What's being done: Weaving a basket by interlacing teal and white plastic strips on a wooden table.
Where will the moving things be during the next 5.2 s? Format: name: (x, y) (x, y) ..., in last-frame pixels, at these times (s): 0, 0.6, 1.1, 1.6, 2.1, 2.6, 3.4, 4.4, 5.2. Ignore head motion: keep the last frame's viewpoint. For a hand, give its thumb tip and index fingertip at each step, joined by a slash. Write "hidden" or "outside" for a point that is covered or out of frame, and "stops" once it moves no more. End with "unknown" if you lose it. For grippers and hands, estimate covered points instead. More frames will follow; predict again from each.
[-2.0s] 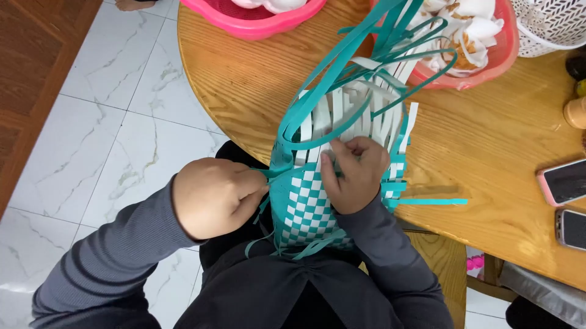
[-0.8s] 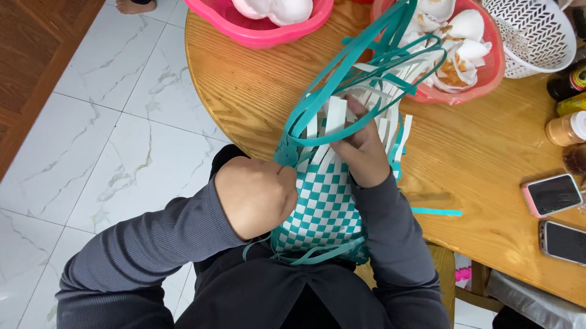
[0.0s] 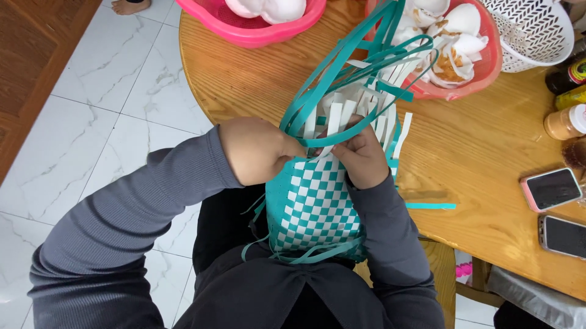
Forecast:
left hand: (295, 150)/(300, 156) (303, 155)/(297, 152) (317, 185)/(311, 172) (326, 166)/(323, 163) (325, 129)/(329, 131) (320, 192)/(309, 152) (325, 154)/(321, 143) (312, 160)/(311, 150) (318, 141)/(317, 136)
right hand: (331, 143)/(336, 122) (331, 160)/(327, 154) (365, 156)/(357, 160) (370, 140)/(356, 142) (373, 148)/(377, 144) (396, 145)/(402, 151) (367, 169)/(365, 158) (324, 155)/(325, 160) (335, 145)/(329, 144)

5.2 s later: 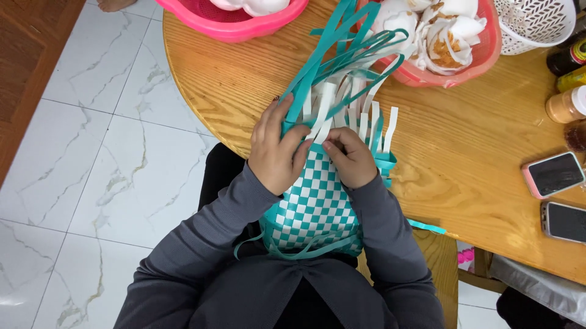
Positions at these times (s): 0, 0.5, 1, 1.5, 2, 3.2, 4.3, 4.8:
left hand: (309, 138)/(307, 133) (308, 138)/(315, 133) (320, 140)/(318, 141) (320, 148)/(315, 139) (320, 148)/(312, 138) (319, 147)/(305, 144) (317, 147)/(312, 144) (314, 141)/(309, 141)
right hand: (327, 140)/(322, 140) (328, 140)/(325, 137) (330, 125)/(324, 132) (335, 127)/(332, 137) (338, 182)/(337, 175) (339, 138)/(344, 141) (328, 144)/(333, 140) (322, 143)/(332, 139)

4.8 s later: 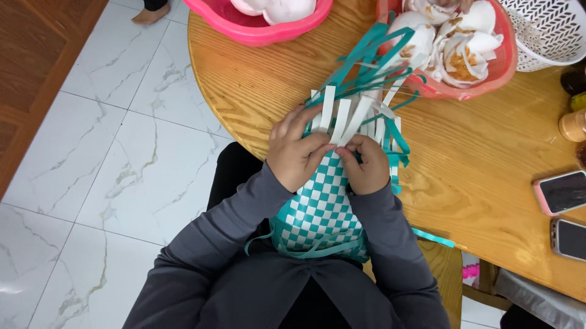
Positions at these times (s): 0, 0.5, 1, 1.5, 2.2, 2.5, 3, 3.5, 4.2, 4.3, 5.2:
teal and white woven basket: (327, 185) (325, 181) (325, 182) (324, 184) (324, 185) (326, 186) (331, 187) (330, 186) (331, 186) (331, 186) (339, 193)
left hand: (332, 144)/(327, 143) (308, 133)/(306, 105) (311, 139)/(322, 131) (324, 133)/(319, 124) (322, 134)/(315, 128) (322, 138)/(315, 140) (305, 145)/(306, 139) (305, 154)/(307, 146) (307, 151)/(306, 150) (317, 159)/(320, 160) (338, 167)/(339, 155)
right hand: (338, 147)/(348, 143) (339, 144)/(342, 141) (343, 149)/(345, 147) (343, 152)/(348, 153) (342, 150)/(350, 155) (340, 156)/(351, 156) (355, 166)/(364, 163) (354, 166)/(362, 164) (353, 167)/(361, 163) (352, 168)/(362, 163) (356, 175)/(356, 169)

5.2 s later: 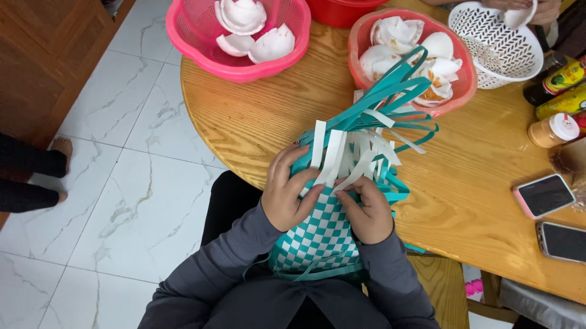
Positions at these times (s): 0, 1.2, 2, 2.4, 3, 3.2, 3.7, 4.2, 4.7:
left hand: (322, 184)/(321, 173) (317, 196)/(318, 177) (308, 186)/(306, 184) (309, 179)/(306, 171) (307, 181)/(299, 170) (310, 177)/(306, 166) (319, 173)/(312, 165) (314, 174)/(311, 177) (320, 183)/(317, 169)
right hand: (340, 191)/(340, 185) (342, 199)/(352, 196) (338, 196)/(344, 195) (340, 197)/(349, 195) (335, 195)/(344, 194) (336, 191)/(342, 193) (338, 192)/(344, 192) (335, 190)/(343, 190) (334, 191)/(342, 187)

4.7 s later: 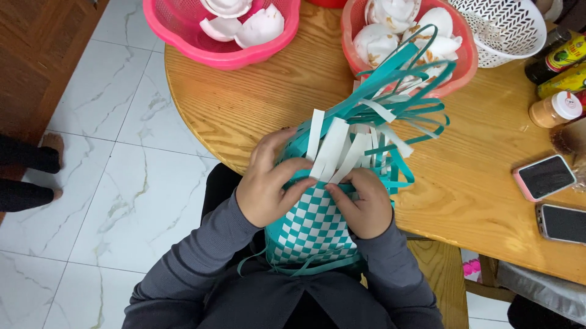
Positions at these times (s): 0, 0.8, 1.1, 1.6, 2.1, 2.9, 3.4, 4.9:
left hand: (313, 177)/(310, 164) (314, 175)/(316, 172) (311, 178)/(321, 168) (296, 184)/(299, 176) (279, 173)/(284, 166) (283, 177)/(284, 175) (307, 191)/(292, 166) (306, 191)/(292, 152)
right hand: (330, 184)/(337, 180) (330, 184)/(341, 182) (327, 185)/(333, 173) (317, 177)/(321, 165) (324, 181)/(327, 165) (315, 188)/(324, 181) (310, 181)/(325, 184) (305, 182)/(323, 192)

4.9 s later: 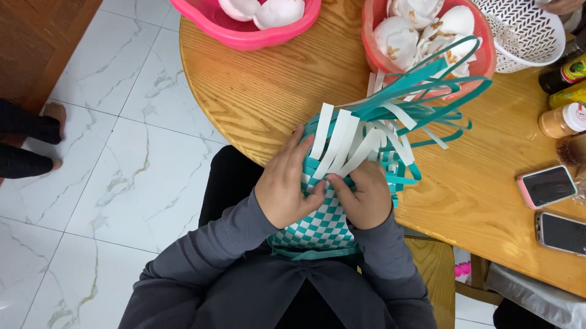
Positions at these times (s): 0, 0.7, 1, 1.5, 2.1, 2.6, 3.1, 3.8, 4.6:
left hand: (319, 180)/(311, 138) (314, 172)/(313, 136) (322, 177)/(314, 134) (320, 178)/(316, 138) (321, 176)/(332, 156) (335, 177)/(327, 168) (340, 172)/(332, 174) (324, 159)/(305, 161) (327, 155)/(329, 119)
right hand: (321, 170)/(337, 182) (327, 173)/(347, 189) (326, 170)/(348, 191) (338, 181)/(338, 165) (332, 173)/(334, 167) (330, 174)/(326, 166) (335, 176)/(333, 167) (311, 160)/(326, 174) (320, 165)/(340, 163)

